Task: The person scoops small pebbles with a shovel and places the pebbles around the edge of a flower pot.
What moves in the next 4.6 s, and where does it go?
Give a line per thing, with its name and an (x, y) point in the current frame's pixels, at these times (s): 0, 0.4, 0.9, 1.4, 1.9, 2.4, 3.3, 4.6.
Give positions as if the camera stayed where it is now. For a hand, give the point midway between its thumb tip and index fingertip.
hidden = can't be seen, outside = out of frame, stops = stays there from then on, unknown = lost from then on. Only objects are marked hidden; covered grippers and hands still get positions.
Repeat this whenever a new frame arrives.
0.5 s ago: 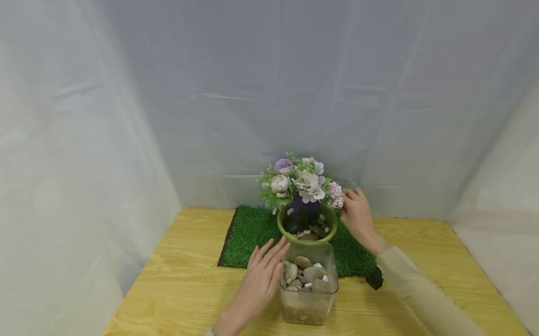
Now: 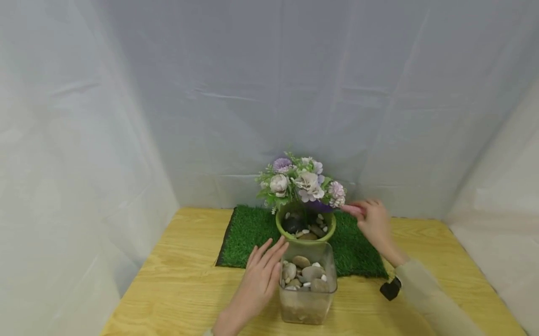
purple shovel with pink handle: (327, 206) (353, 223) (335, 246) (305, 265) (303, 262) (306, 258) (307, 261) (305, 266)
right hand: (345, 207) (366, 225) (353, 240) (318, 249) (309, 247) (311, 238) (312, 251) (309, 267)

